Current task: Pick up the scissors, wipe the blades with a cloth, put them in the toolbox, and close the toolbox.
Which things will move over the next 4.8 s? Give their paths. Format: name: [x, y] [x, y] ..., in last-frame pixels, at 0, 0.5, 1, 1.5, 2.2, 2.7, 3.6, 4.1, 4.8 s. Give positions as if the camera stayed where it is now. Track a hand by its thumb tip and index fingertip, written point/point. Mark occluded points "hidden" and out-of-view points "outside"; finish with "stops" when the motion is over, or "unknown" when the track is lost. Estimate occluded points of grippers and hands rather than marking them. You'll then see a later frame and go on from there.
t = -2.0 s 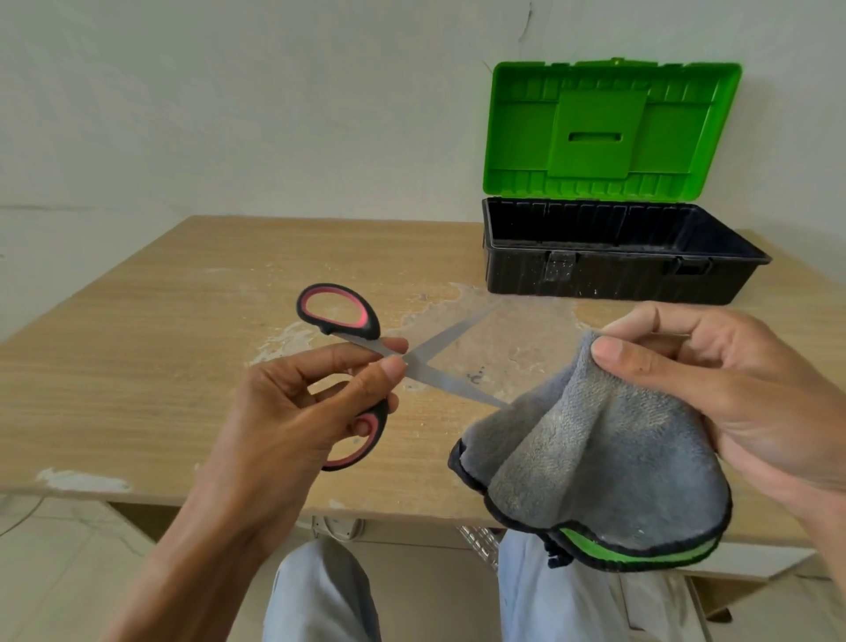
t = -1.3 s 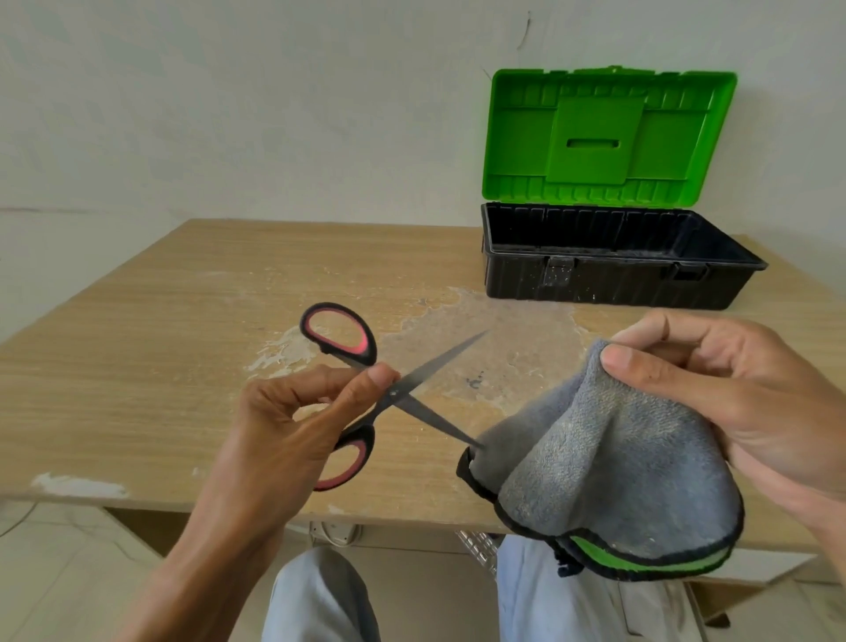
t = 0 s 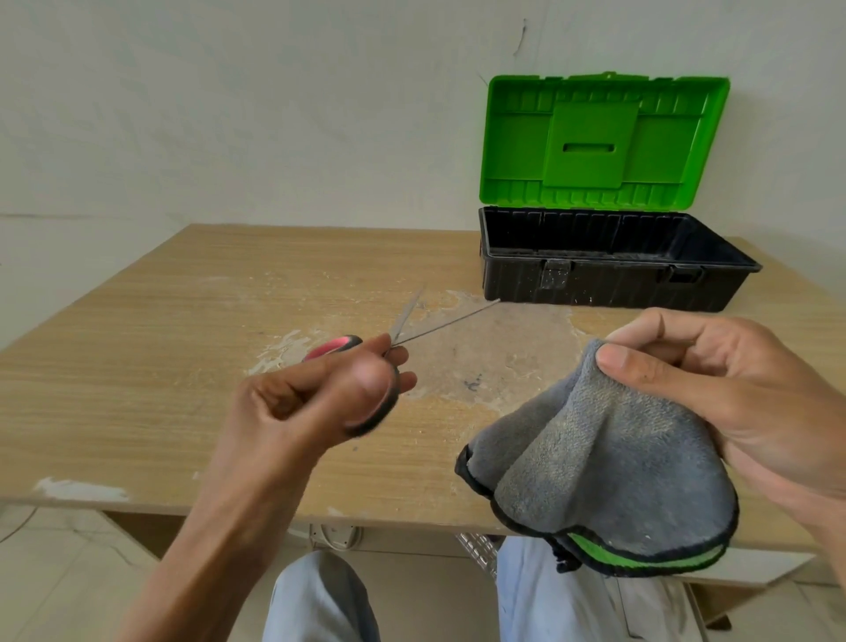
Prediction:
scissors with black and pink handles: [390, 348] [373, 367] [399, 383] [425, 366] [406, 371] [420, 381] [423, 386] [421, 392] [429, 384]
gray and green cloth: [601, 469] [603, 466] [596, 465] [547, 444] [497, 459] [486, 488] [479, 476] [493, 497] [488, 499]
left hand: [399, 375]/[396, 344] [379, 390]/[335, 372] [403, 403]/[414, 399] [432, 379]/[435, 375] [410, 381]/[419, 389] [428, 392]/[436, 396] [435, 400]/[445, 402] [430, 403]/[440, 410] [437, 391]/[439, 402]
right hand: [626, 368]/[591, 363] [612, 365]/[589, 358] [634, 372]/[589, 348] [520, 363]/[501, 353] [516, 362]/[487, 357] [462, 399]/[440, 391] [465, 398]/[447, 406] [482, 400]/[514, 470] [496, 419]/[467, 419]

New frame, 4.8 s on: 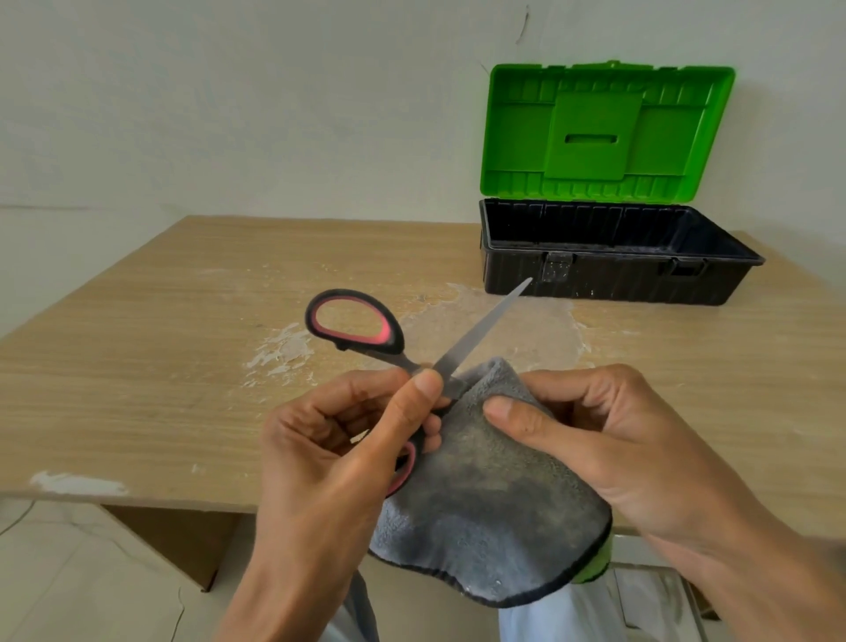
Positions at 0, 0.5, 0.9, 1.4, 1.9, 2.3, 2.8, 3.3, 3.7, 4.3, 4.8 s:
scissors with black and pink handles: [432, 376] [418, 368] [429, 379] [434, 373] [437, 389] [429, 390] [426, 400] [438, 405] [434, 403] [420, 386] [384, 367]
gray and green cloth: [492, 492] [531, 465] [495, 492] [505, 487] [501, 515] [509, 521] [520, 537] [519, 530] [507, 521] [518, 522] [538, 506]
left hand: [441, 383]/[443, 394] [424, 371]/[427, 383] [436, 389]/[440, 392] [445, 383]/[447, 389] [444, 402]/[447, 404] [436, 402]/[440, 405] [435, 408]/[439, 409] [449, 414]/[452, 416] [443, 411]/[446, 411] [421, 392]/[430, 397] [383, 368]/[392, 368]
right hand: [500, 411]/[471, 411] [546, 380]/[510, 386] [487, 412]/[490, 461] [496, 412]/[473, 396] [478, 419]/[456, 410] [484, 418]/[461, 423] [489, 424]/[468, 435] [478, 429]/[461, 426] [469, 427]/[453, 421] [493, 424]/[477, 423] [559, 419]/[521, 405]

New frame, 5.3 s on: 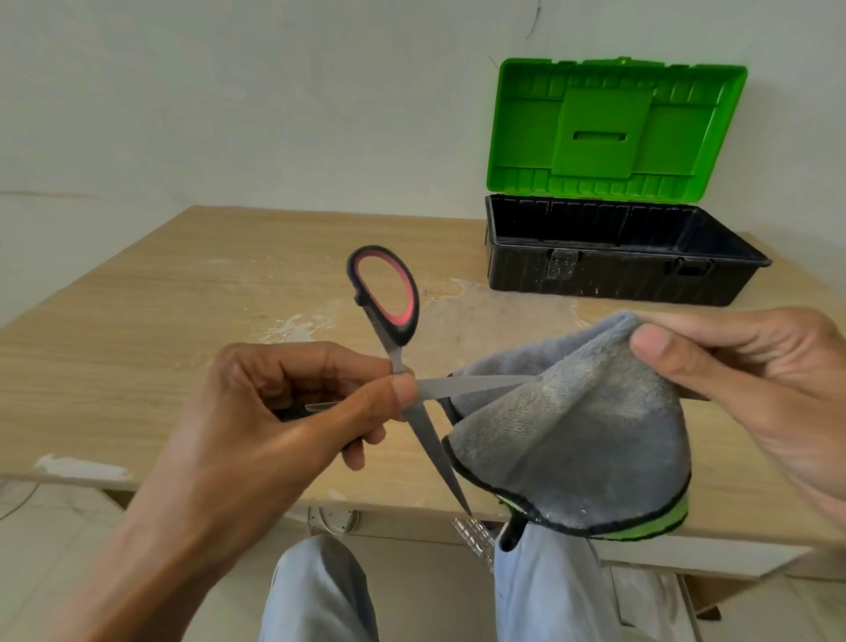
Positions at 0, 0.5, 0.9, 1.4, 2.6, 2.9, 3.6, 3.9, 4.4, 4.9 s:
scissors with black and pink handles: [406, 388] [393, 363] [382, 367] [440, 354] [428, 419] [428, 423] [447, 447] [430, 419] [404, 405] [384, 392]
gray and green cloth: [576, 429] [574, 402] [577, 422] [507, 434] [493, 508] [517, 512] [530, 534] [532, 508] [549, 505] [583, 500]
left hand: [417, 395]/[421, 399] [412, 367]/[419, 365] [410, 367]/[415, 362] [459, 364]/[460, 364] [459, 426]/[439, 445] [440, 420]/[437, 444] [455, 450]/[452, 467] [435, 418]/[437, 437] [429, 418]/[409, 422] [385, 395]/[386, 411]
right hand: [650, 347]/[608, 309] [612, 308]/[566, 274] [588, 333]/[539, 314] [504, 353]/[459, 343] [444, 435]/[445, 437] [475, 434]/[471, 436] [490, 460]/[485, 463] [501, 433]/[482, 428] [518, 424]/[501, 420] [588, 390]/[560, 378]

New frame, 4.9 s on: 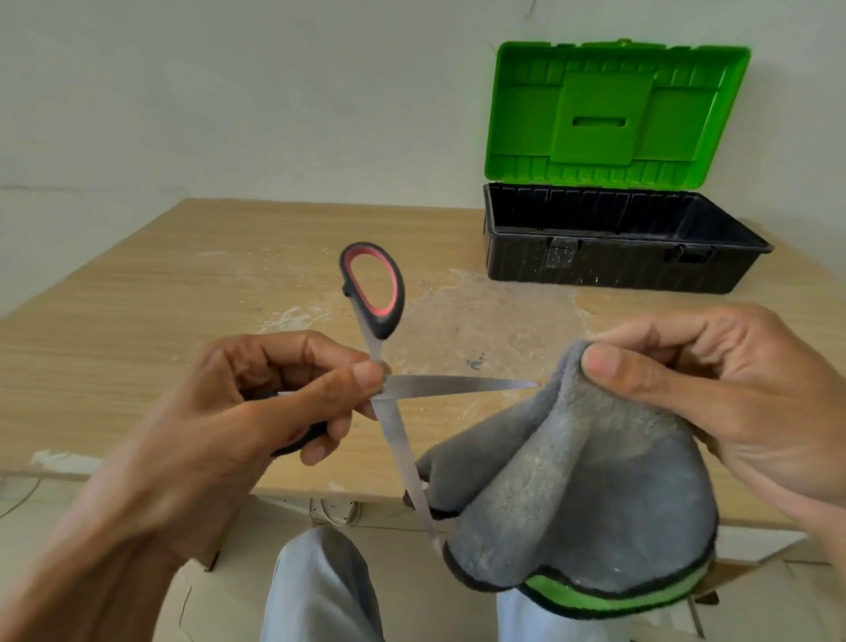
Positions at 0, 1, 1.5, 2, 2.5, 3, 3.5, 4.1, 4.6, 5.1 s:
scissors with black and pink handles: [381, 383] [405, 371] [372, 271] [410, 271] [412, 289] [383, 275] [469, 269] [550, 233] [585, 210] [593, 192]
gray and green cloth: [584, 490] [573, 476] [537, 433] [508, 443] [541, 440] [638, 401] [647, 414] [624, 419] stops
left hand: [381, 385]/[383, 402] [408, 364]/[405, 374] [363, 267]/[376, 276] [406, 271]/[418, 280] [407, 289]/[420, 303] [378, 274]/[391, 280] [480, 276]/[476, 275] [580, 239]/[522, 250] [550, 234]/[563, 280] [570, 174]/[566, 236]
right hand: [589, 378]/[560, 367] [559, 389]/[534, 368] [573, 337]/[534, 307] [522, 343]/[488, 321] [515, 325]/[502, 319] [596, 281]/[600, 281] [647, 353]/[650, 336] [586, 267]/[566, 284] [614, 244]/[603, 242] [602, 213]/[598, 221]

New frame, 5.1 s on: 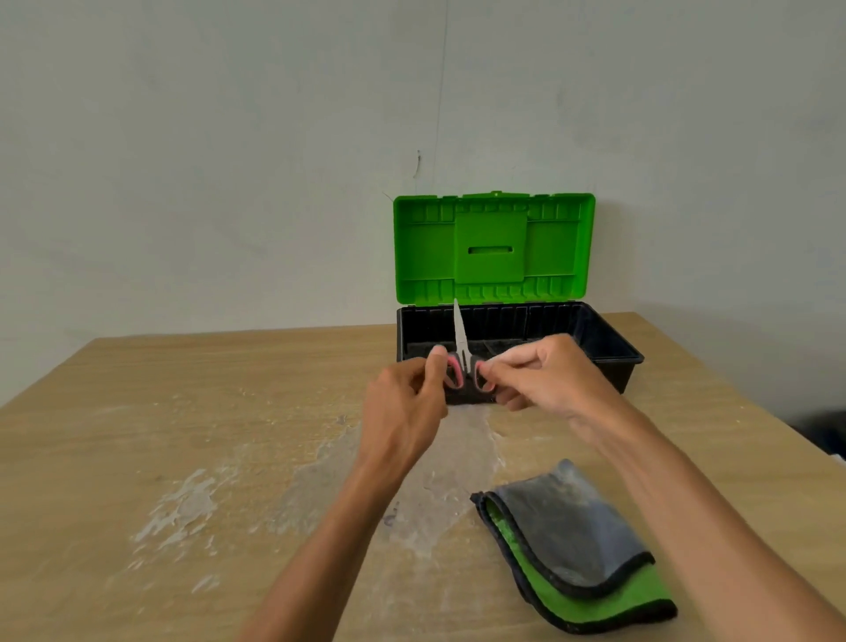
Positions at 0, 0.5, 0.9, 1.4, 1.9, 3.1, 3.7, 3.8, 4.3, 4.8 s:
scissors with black and pink handles: [464, 357] [455, 341] [429, 358] [426, 362] [424, 361] [424, 361] [424, 361] [424, 361] hidden hidden
black toolbox with green lid: [502, 299] [502, 299] [502, 299] [502, 299] [502, 299] [494, 302] [499, 316] [502, 328] [508, 344] [508, 345]
left hand: [441, 344]/[449, 395] [395, 344]/[410, 358] [396, 357]/[420, 376] [394, 352]/[410, 370] [395, 349]/[423, 367] [394, 339]/[409, 360] [395, 339]/[410, 355] [390, 335]/[402, 353] [419, 320]/[422, 345] [424, 334]/[405, 331]
right hand: [480, 367]/[480, 372] [465, 341]/[483, 353] [440, 357]/[450, 353] [440, 365]/[453, 355] [457, 338]/[469, 355] [542, 214]/[549, 188] [591, 256]/[588, 241] [596, 288]/[593, 268] [592, 369]/[591, 349] [582, 390]/[598, 328]

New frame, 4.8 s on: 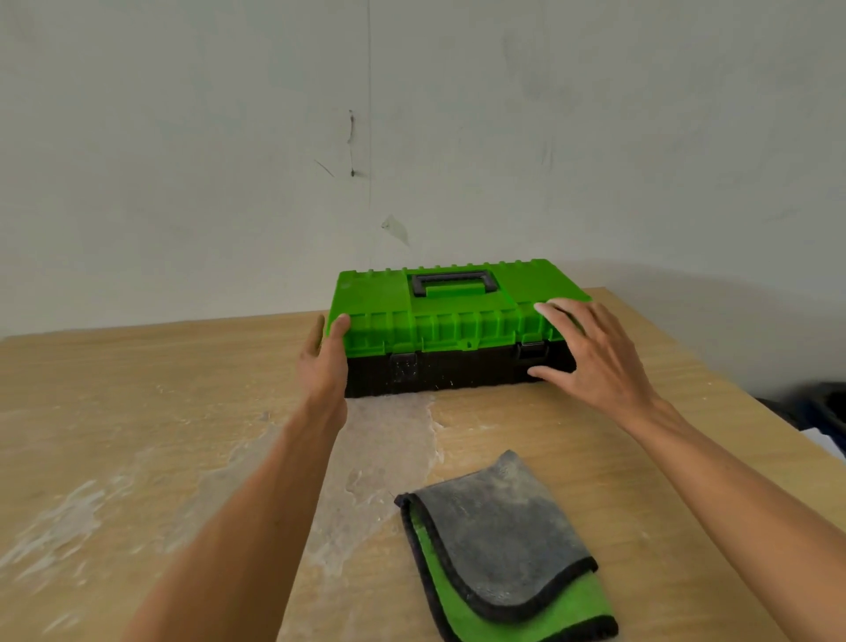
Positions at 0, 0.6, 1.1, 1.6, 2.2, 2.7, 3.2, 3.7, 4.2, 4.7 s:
left hand: [350, 317]/[334, 314] [337, 317]/[332, 293] [337, 319]/[348, 306] [333, 321]/[349, 310] [338, 316]/[350, 305] [407, 398]/[389, 312] [412, 343]/[409, 313] [424, 280]/[410, 311] [428, 302]/[410, 304] [347, 319]/[331, 291]
right hand: [534, 373]/[550, 304] [549, 342]/[555, 299] [511, 295]/[533, 305] [510, 261]/[526, 297] [557, 283]/[567, 288] [576, 296]/[571, 320] [576, 297]/[569, 322] [575, 296]/[574, 321] [570, 297]/[573, 318] [571, 291]/[583, 292]

